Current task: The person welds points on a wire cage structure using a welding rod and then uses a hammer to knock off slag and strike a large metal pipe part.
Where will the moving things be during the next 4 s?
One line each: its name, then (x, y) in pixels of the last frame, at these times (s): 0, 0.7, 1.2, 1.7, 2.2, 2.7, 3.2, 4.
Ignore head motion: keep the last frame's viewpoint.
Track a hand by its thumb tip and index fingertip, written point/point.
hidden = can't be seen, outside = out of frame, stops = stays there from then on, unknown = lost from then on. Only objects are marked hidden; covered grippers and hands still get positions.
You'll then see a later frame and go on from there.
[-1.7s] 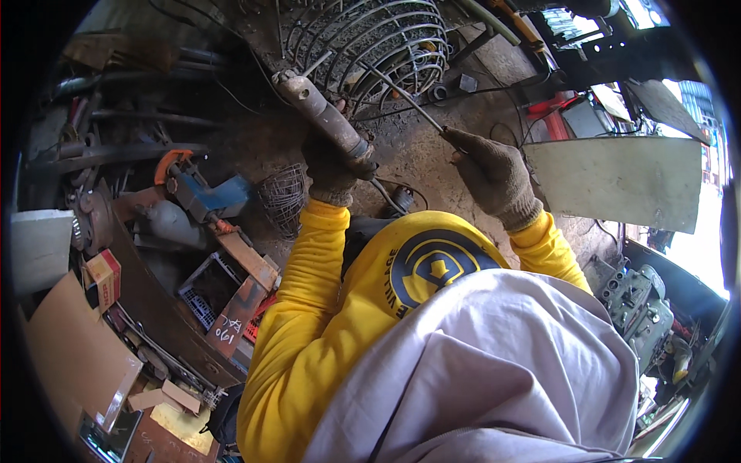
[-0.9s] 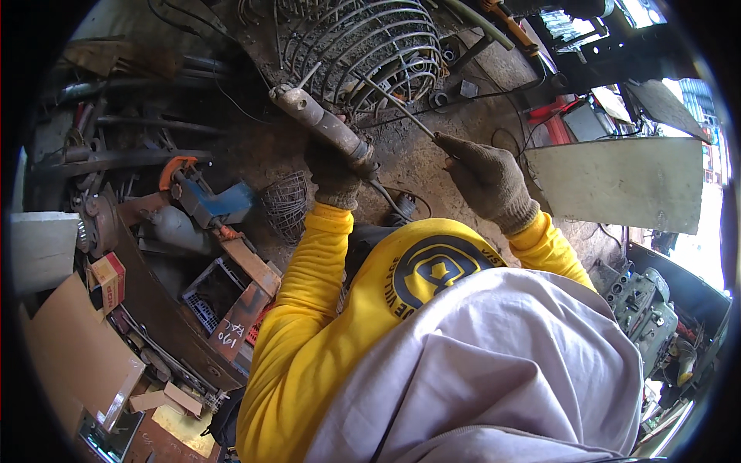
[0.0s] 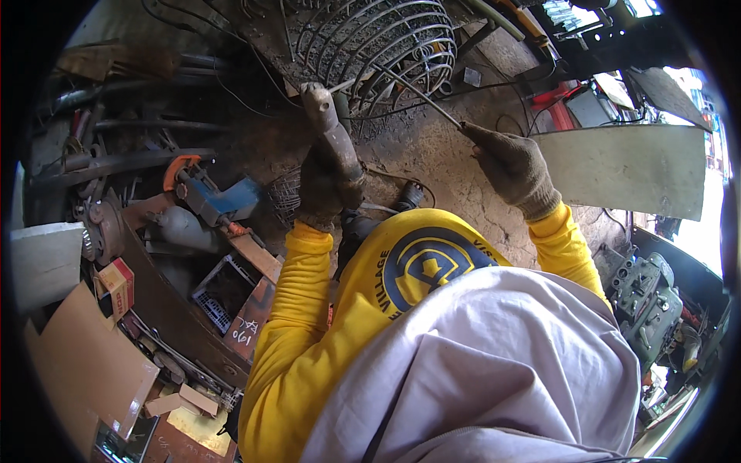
welding electrode holder with electrode: (333, 137) (341, 128) (343, 127) (338, 120) (349, 120) (354, 121) (339, 133) (352, 124)
left hand: (358, 164)/(344, 143) (349, 156)/(342, 143) (353, 156)/(343, 141) (369, 145)/(349, 121) (372, 141)/(349, 114) (370, 143)/(356, 122) (357, 153)/(349, 142) (358, 149)/(350, 138)

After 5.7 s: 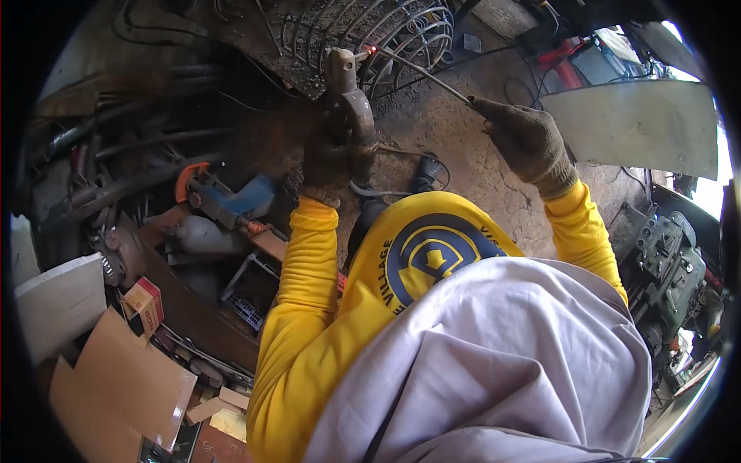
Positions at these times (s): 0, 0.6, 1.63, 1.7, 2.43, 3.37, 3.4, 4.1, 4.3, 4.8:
welding electrode holder with electrode: (353, 104) (352, 109) (354, 105) (355, 105) hidden (309, 118) (309, 118) (308, 131) (296, 149) (294, 190)
thin metal rod: (425, 73) (432, 77) (426, 74) (425, 74) hidden (429, 73) (428, 73) (439, 76) (546, 20) hidden
left hand: (364, 129)/(356, 118) (364, 133)/(351, 116) (363, 136)/(353, 118) (364, 136)/(355, 121) (355, 130)/(348, 116) (331, 140)/(321, 127) (331, 141)/(322, 128) (331, 153)/(327, 137) (314, 163)/(315, 151) (319, 195)/(312, 192)
right hand: (492, 128)/(476, 104) (488, 130)/(479, 109) (490, 132)/(474, 105) (489, 132)/(474, 105) (487, 133)/(473, 106) (490, 129)/(475, 102) (490, 129)/(475, 102) (518, 131)/(503, 105) (573, 83)/(562, 59) outside

